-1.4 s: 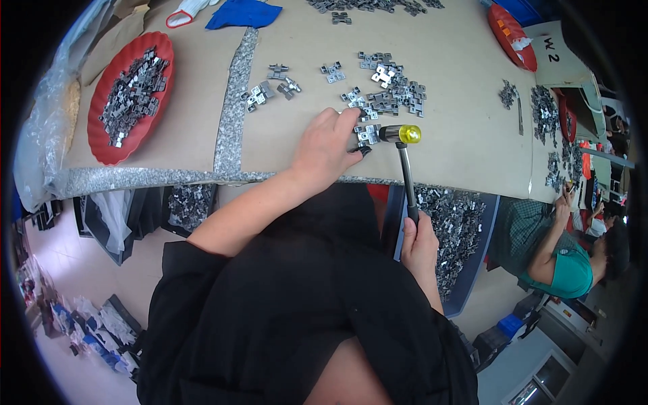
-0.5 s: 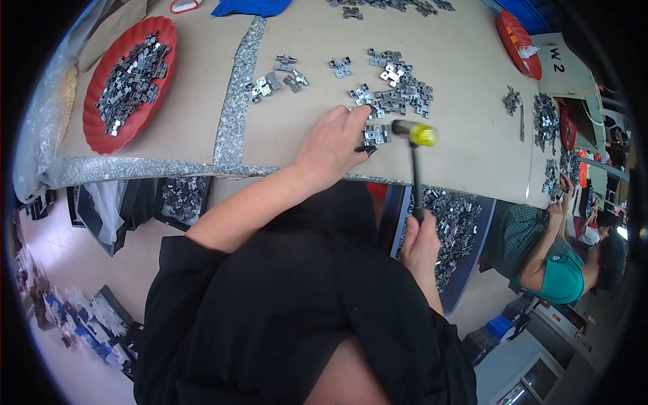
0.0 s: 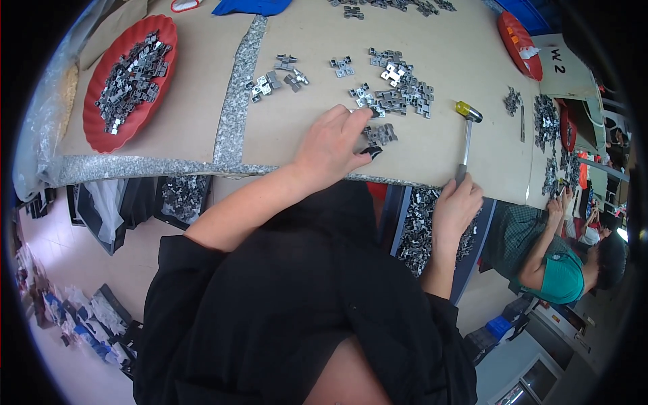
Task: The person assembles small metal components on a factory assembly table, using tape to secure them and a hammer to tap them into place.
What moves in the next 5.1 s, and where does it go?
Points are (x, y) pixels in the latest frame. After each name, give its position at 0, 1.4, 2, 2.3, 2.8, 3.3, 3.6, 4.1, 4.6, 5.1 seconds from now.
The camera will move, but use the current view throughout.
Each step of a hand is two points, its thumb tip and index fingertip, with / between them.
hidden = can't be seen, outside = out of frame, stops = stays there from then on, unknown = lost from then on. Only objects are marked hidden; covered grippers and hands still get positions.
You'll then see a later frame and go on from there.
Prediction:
metal hinge assembly: (264, 85) (261, 99) hidden hidden hidden hidden hidden hidden hidden hidden
metal hinge piece with pin: (296, 79) (296, 79) (299, 85) (304, 90) (295, 106) (317, 125) (347, 131) (346, 135) stops
flat metal hinge plate: (360, 93) (349, 119) (349, 122) (356, 115) (346, 126) (364, 132) (369, 134) (361, 139) (357, 143) (355, 144)
left hand: (362, 158)/(369, 119) (256, 116)/(243, 92) (281, 98)/(291, 75) (293, 101)/(305, 82) (279, 117)/(294, 95) (307, 131)/(327, 112) (340, 131)/(355, 122) (341, 137)/(356, 128) (341, 140)/(357, 128) (338, 141)/(357, 127)
right hand: (458, 182)/(472, 175) (364, 131)/(363, 126) (363, 132)/(363, 127) (374, 125)/(374, 117) (347, 132)/(349, 121) (364, 138)/(364, 123) (375, 140)/(374, 124) (367, 145)/(365, 131) (360, 144)/(361, 140) (359, 144)/(361, 144)

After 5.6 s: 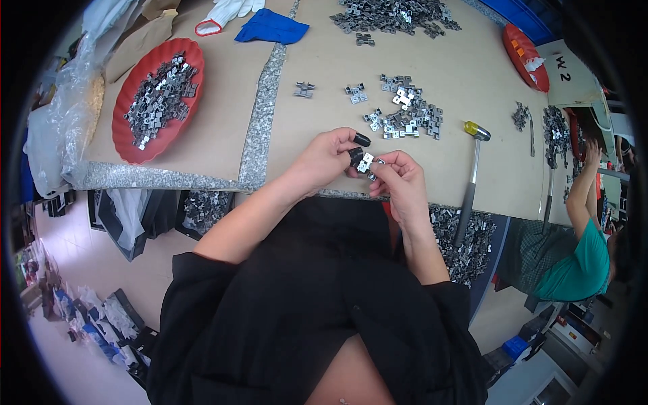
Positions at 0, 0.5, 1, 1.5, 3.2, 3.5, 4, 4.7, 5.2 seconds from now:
yellow-faced hammer: (472, 180) (472, 180) (472, 180) (472, 180) (472, 180) (472, 180) (479, 187) (405, 192) (409, 192)
metal hinge piece with pin: (359, 160) (362, 161) (361, 162) (362, 165) (371, 156) (377, 152) stops
flat metal hinge plate: (370, 165) (374, 165) (369, 168) (366, 172) (373, 159) (375, 155) stops
left hand: (356, 160)/(371, 149) (361, 154)/(369, 148) (354, 162)/(370, 150) (357, 172)/(369, 148) (365, 167)/(366, 162) (368, 180)/(362, 155) (358, 172)/(363, 144) stops
right hand: (376, 165)/(377, 163) (384, 166)/(383, 163) (376, 167)/(378, 167) (376, 167)/(375, 168) (383, 159)/(378, 160) (390, 163)/(383, 170) (468, 211)/(473, 211) (408, 234)/(419, 226) (411, 234)/(419, 225)

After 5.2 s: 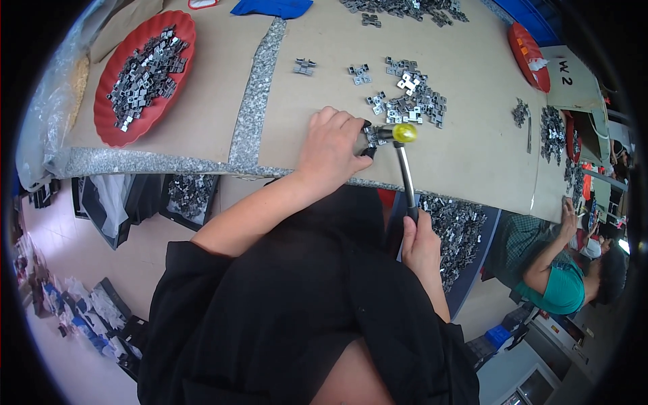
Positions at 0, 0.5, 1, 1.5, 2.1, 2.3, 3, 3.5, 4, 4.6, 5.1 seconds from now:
yellow-faced hammer: (407, 179) (469, 170) stops
metal hinge piece with pin: (305, 67) (305, 67) (305, 67) (319, 82) (365, 141) (370, 145) (370, 153) (370, 154) (366, 161) (373, 156) (372, 159)
flat metal hinge plate: hidden hidden hidden (393, 114) (407, 128) (407, 142) (381, 160) (378, 162) (372, 169) (374, 161) (373, 164)
left hand: (359, 156)/(361, 128) (363, 158)/(357, 130) (187, 87)/(164, 71) (306, 92)/(322, 74) (358, 143)/(370, 134) (363, 147)/(373, 141) (372, 150)/(373, 152) (369, 156)/(369, 153) (359, 170)/(367, 149) (364, 156)/(368, 162) (357, 162)/(362, 171)
right hand: (407, 222)/(415, 214) (460, 191)/(474, 186) (458, 179)/(473, 175) (415, 148)/(418, 138) (423, 130)/(415, 124) (424, 152)/(411, 146) (391, 159)/(387, 147) (387, 159)/(382, 153) (378, 162)/(373, 159) (389, 150)/(378, 152) (382, 156)/(375, 161)

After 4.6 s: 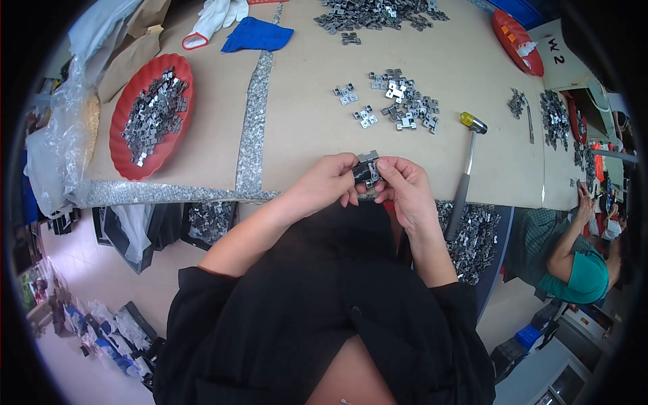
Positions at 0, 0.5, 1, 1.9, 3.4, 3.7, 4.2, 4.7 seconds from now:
yellow-faced hammer: (467, 172) (467, 172) (467, 172) (467, 172) (467, 172) (467, 172) (445, 177) (403, 195)
metal hinge piece with pin: (369, 170) (368, 173) (368, 169) (367, 168) (365, 150) stops
flat metal hinge plate: (372, 175) (370, 178) (370, 174) (368, 171) (363, 151) stops
left hand: (362, 171)/(367, 177) (355, 178)/(361, 186) (362, 169)/(364, 180) (350, 176)/(364, 174) (359, 175)/(351, 149) (359, 176)/(353, 147) stops
right hand: (384, 163)/(375, 165) (378, 169)/(373, 175) (378, 163)/(373, 174) (381, 171)/(375, 175) (376, 153)/(370, 160) (440, 171)/(450, 170) (439, 230)/(439, 221) (409, 241)/(415, 227)

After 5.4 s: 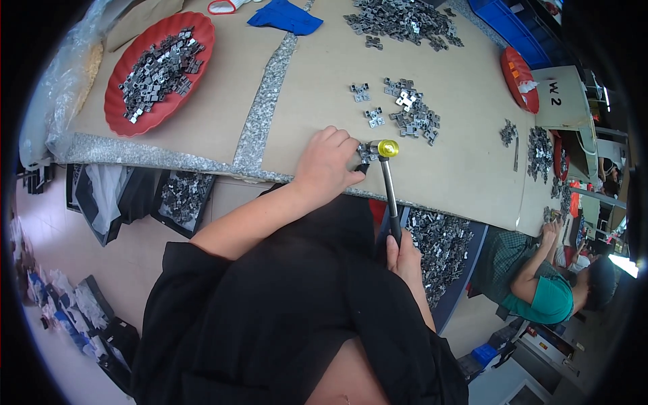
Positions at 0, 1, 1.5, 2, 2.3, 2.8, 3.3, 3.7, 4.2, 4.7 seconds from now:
yellow-faced hammer: (391, 197) (461, 186) stops
flat metal hinge plate: (359, 92) (359, 92) (359, 92) (359, 95) (357, 106) hidden hidden hidden hidden hidden
left hand: (355, 174)/(356, 149) (353, 171)/(351, 143) (170, 96)/(148, 85) (343, 95)/(358, 82) (343, 106)/(358, 95) (360, 123)/(375, 88) (386, 259)/(398, 263) (410, 235)/(407, 214) (424, 244)/(413, 229) (422, 244)/(414, 234)
right hand: (393, 241)/(397, 230) (452, 206)/(466, 200) (423, 185)/(428, 175) (412, 175)/(415, 166) (409, 175)/(412, 166) (480, 262)/(479, 259) (446, 253)/(448, 255) (432, 241)/(438, 241) (426, 245)/(430, 248) (418, 245)/(422, 246)

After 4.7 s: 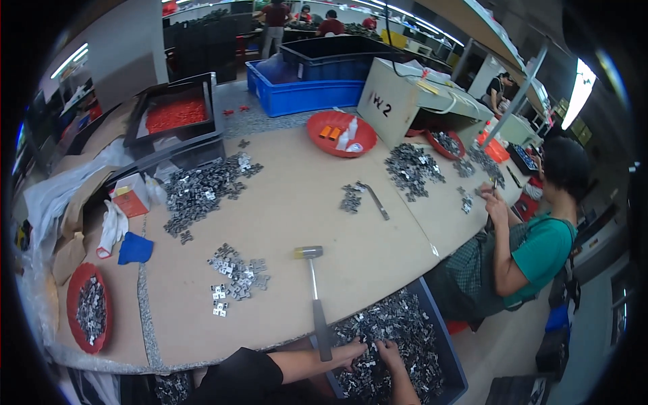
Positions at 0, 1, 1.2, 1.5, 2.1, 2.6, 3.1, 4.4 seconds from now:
handful of metal hinge parts: (371, 352) (399, 352) (401, 350) (398, 347) (392, 341) (391, 342) (392, 345) (376, 298)
left hand: (371, 346)/(363, 341) (404, 344)/(397, 339) (403, 344)/(395, 336) (400, 342)/(391, 336) (393, 338)/(395, 334) (389, 337)/(390, 334) (391, 339)/(387, 334) (368, 297)/(370, 289)
right hand: (379, 343)/(387, 340) (410, 348)/(406, 353) (409, 348)/(406, 351) (406, 344)/(408, 344) (400, 341)/(403, 339) (398, 341)/(406, 340) (399, 340)/(402, 340) (383, 301)/(388, 297)

